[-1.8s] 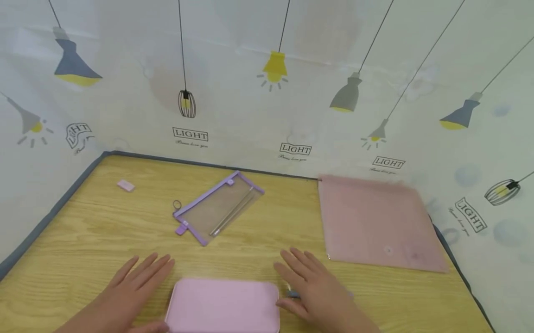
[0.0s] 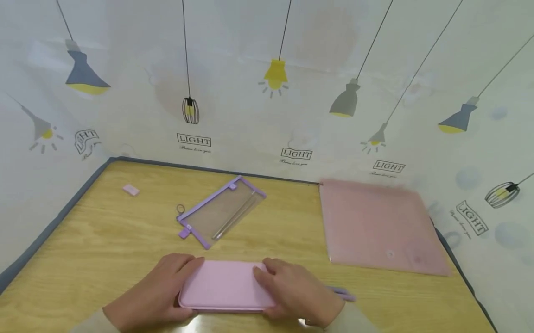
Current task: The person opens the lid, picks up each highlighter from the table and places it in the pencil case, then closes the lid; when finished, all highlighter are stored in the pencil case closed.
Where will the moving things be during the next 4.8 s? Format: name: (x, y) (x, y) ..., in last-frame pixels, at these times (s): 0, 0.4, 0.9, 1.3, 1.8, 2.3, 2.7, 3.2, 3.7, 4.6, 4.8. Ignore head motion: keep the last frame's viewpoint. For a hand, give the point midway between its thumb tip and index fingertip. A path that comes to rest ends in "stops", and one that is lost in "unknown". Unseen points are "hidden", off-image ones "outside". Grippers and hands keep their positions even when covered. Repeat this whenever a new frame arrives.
pink plastic pencil case: (229, 286) (228, 285) (229, 285) (231, 283) (233, 272) (234, 268) stops
grey-blue highlighter with clear cap: (320, 287) (320, 287) (320, 287) (320, 287) (320, 287) (320, 287) (320, 287) (320, 287) (321, 286) (278, 273) (260, 275)
right hand: (260, 284) (261, 283) (261, 283) (260, 275) (278, 235) (284, 233) (315, 257) (333, 280) (332, 281) (295, 268) (277, 268)

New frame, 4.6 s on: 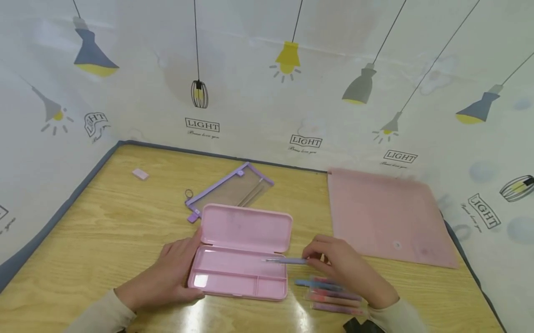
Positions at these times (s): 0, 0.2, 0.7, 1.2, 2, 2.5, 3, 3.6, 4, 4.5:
grey-blue highlighter with clear cap: (286, 261) (268, 262) (242, 265) (241, 268) stops
right hand: (302, 256) (284, 256) (262, 261) (260, 263) (289, 261) (322, 262) (343, 272) (340, 276) (340, 276) (339, 272)

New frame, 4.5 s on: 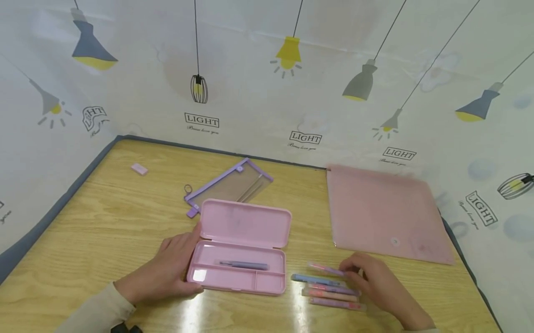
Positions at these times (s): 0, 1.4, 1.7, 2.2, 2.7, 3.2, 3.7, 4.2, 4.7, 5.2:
purple highlighter with pink tip: (331, 271) (245, 258) (241, 258) (245, 256) stops
right hand: (337, 268) (260, 250) (257, 252) (260, 251) (275, 250) (304, 253) (329, 262) (330, 269) (321, 269) (323, 271)

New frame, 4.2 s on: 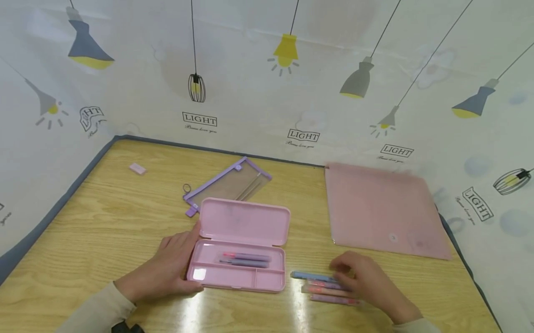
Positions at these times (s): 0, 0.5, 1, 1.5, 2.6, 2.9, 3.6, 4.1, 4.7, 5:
light blue highlighter: (315, 277) (315, 277) (316, 276) (317, 274) (287, 257) (267, 253) (243, 256) stops
right hand: (329, 266) (320, 266) (322, 268) (323, 268) (296, 254) (279, 250) (255, 253) (263, 251) (290, 255) (307, 259)

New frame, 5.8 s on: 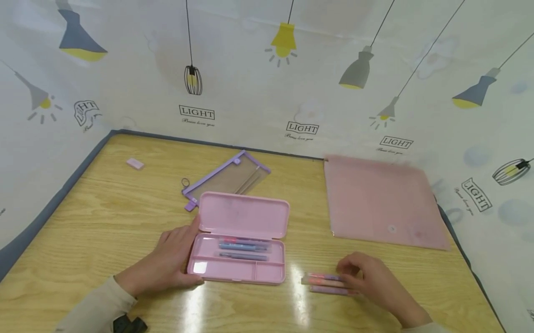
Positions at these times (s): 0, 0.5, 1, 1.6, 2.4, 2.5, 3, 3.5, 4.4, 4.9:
purple highlighter with pink tip: (330, 277) (329, 275) (319, 268) (281, 256) (242, 250) stops
right hand: (335, 268) (335, 270) (327, 266) (294, 254) (255, 247) (255, 247) (264, 246) (284, 249) (329, 269) (329, 276)

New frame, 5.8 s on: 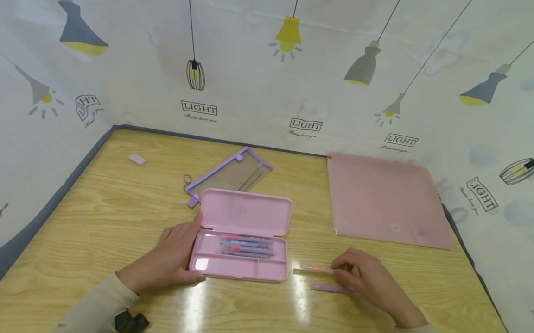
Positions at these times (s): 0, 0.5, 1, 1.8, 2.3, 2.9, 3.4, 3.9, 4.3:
peach-orange highlighter: (319, 270) (280, 260) (244, 259) (220, 259) (225, 269) stops
right hand: (329, 266) (295, 257) (257, 254) (235, 251) (245, 250) (283, 253) (320, 265) (339, 278) (339, 284)

